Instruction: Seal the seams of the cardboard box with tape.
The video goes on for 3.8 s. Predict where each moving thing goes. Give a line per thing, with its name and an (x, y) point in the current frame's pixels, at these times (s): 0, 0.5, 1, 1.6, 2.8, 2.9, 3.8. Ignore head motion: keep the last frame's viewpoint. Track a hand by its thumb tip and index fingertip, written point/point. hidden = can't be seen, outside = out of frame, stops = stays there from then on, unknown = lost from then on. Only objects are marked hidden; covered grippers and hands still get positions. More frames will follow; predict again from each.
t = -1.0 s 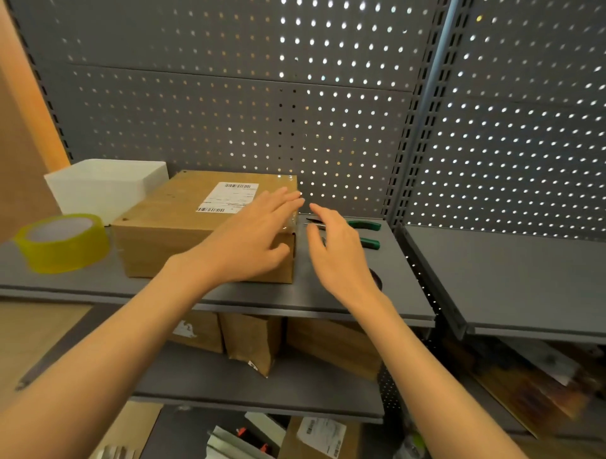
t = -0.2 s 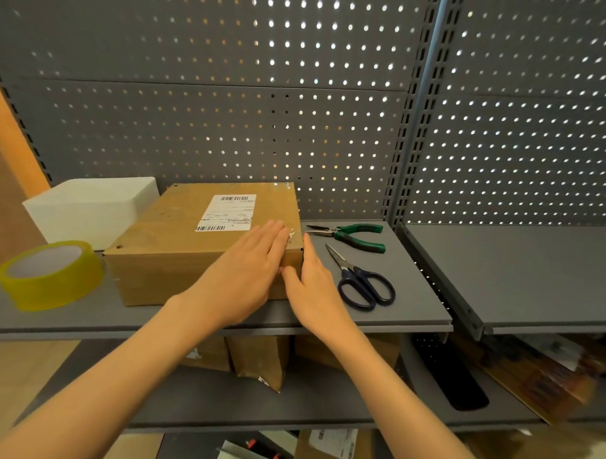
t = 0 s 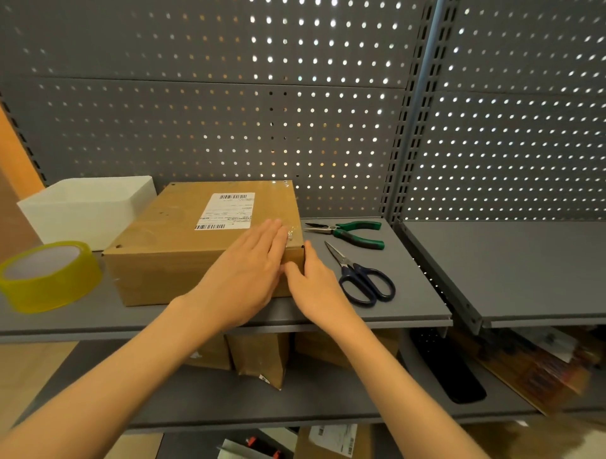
brown cardboard box with shipping label: (210, 237) (210, 237) (210, 237) (210, 237) (227, 246) (228, 245) (241, 244)
left hand: (281, 267)/(275, 239) (287, 240)/(278, 237) (286, 241)/(275, 222) (288, 234)/(282, 212) (151, 233)/(157, 231) (155, 232)/(162, 230) (171, 234)/(161, 241)
right hand: (285, 258)/(303, 231) (289, 223)/(288, 208) (292, 224)/(303, 214) (286, 221)/(295, 231) (309, 238)/(305, 244) (310, 237)/(305, 244) (315, 233)/(328, 237)

